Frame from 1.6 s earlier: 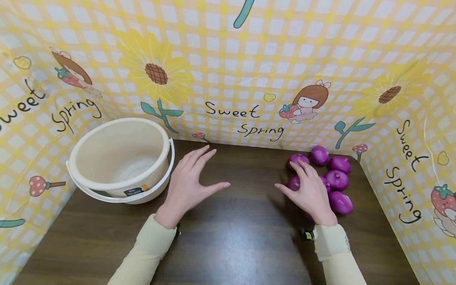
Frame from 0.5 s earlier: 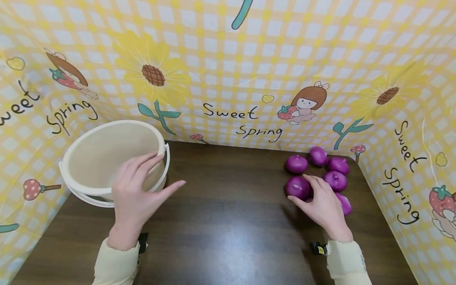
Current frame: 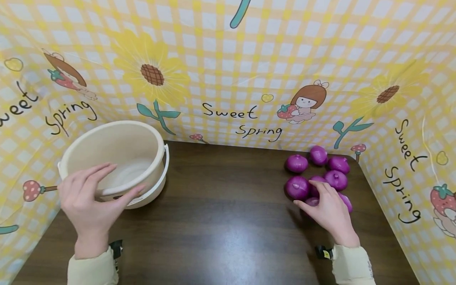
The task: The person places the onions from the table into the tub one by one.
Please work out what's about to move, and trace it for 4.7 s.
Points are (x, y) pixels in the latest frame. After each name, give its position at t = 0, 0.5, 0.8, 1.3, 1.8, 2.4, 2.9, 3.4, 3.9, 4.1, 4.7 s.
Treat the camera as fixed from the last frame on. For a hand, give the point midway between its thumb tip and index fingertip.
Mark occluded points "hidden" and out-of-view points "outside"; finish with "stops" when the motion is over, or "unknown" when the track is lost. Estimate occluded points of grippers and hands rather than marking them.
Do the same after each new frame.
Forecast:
cream plastic tub with handle: (113, 163) (114, 162) (114, 163) (128, 162) (164, 162) (205, 170) (226, 183) (230, 188) (235, 191) stops
purple onion: (313, 203) (313, 203) (314, 205) (314, 206) (314, 206) (314, 207) (313, 206) (313, 204) (312, 192) (311, 186) (302, 167)
left hand: (123, 173) (116, 182) (114, 187) (125, 186) (155, 186) (188, 200) (200, 212) (201, 215) (204, 219) stops
right hand: (293, 191) (298, 199) (299, 201) (301, 202) (301, 203) (302, 203) (302, 203) (302, 201) (300, 189) (299, 184) (293, 168)

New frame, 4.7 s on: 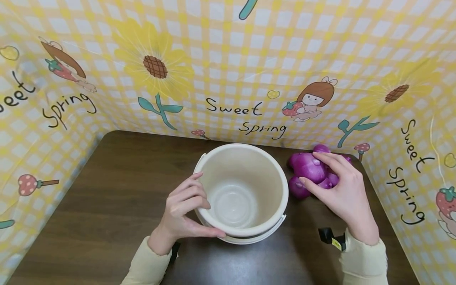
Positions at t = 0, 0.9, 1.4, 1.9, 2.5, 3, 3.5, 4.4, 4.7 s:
purple onion: (309, 168) (297, 157) (290, 155) (276, 158) (258, 170) (226, 209) stops
right hand: (298, 168) (287, 158) (281, 156) (267, 160) (248, 171) (247, 171) (255, 167) (288, 158) (300, 157)

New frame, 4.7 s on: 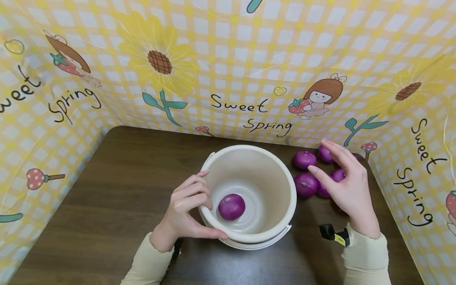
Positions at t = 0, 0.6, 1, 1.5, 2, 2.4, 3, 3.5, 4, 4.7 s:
right hand: (306, 156) (308, 162) (301, 169) (295, 176) (294, 180) (293, 181) (294, 182) (294, 182) (294, 181) (294, 176)

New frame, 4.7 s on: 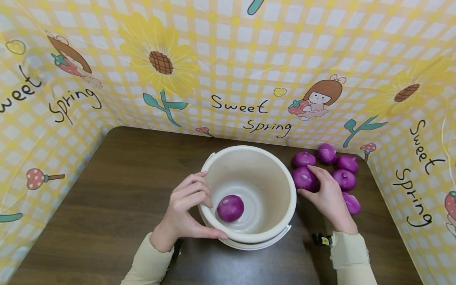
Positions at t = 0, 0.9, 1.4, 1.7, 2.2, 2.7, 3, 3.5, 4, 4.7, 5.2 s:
purple onion: (304, 178) (303, 171) (303, 166) (302, 162) (304, 158) (303, 155) (302, 154) (295, 156) (282, 162) (268, 169) (263, 173)
right hand: (294, 177) (293, 170) (294, 165) (294, 163) (294, 158) (295, 157) (294, 157) (286, 159) (275, 164) (262, 171) (258, 174)

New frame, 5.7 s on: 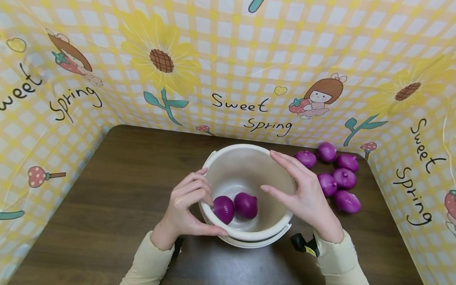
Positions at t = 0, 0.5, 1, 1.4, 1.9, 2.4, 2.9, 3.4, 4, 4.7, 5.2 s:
right hand: (260, 170) (264, 169) (270, 168) (274, 166) (281, 166) (291, 164) (307, 162) (316, 160) (328, 159) (340, 162) (348, 167)

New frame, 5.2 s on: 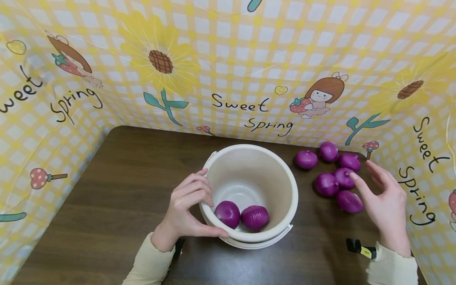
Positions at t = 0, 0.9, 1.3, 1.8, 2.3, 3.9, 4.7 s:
purple onion: (349, 202) (349, 202) (349, 202) (349, 202) (350, 202) (352, 190) (340, 180)
right hand: (349, 167) (351, 182) (347, 189) (343, 195) (342, 196) (344, 186) (333, 177)

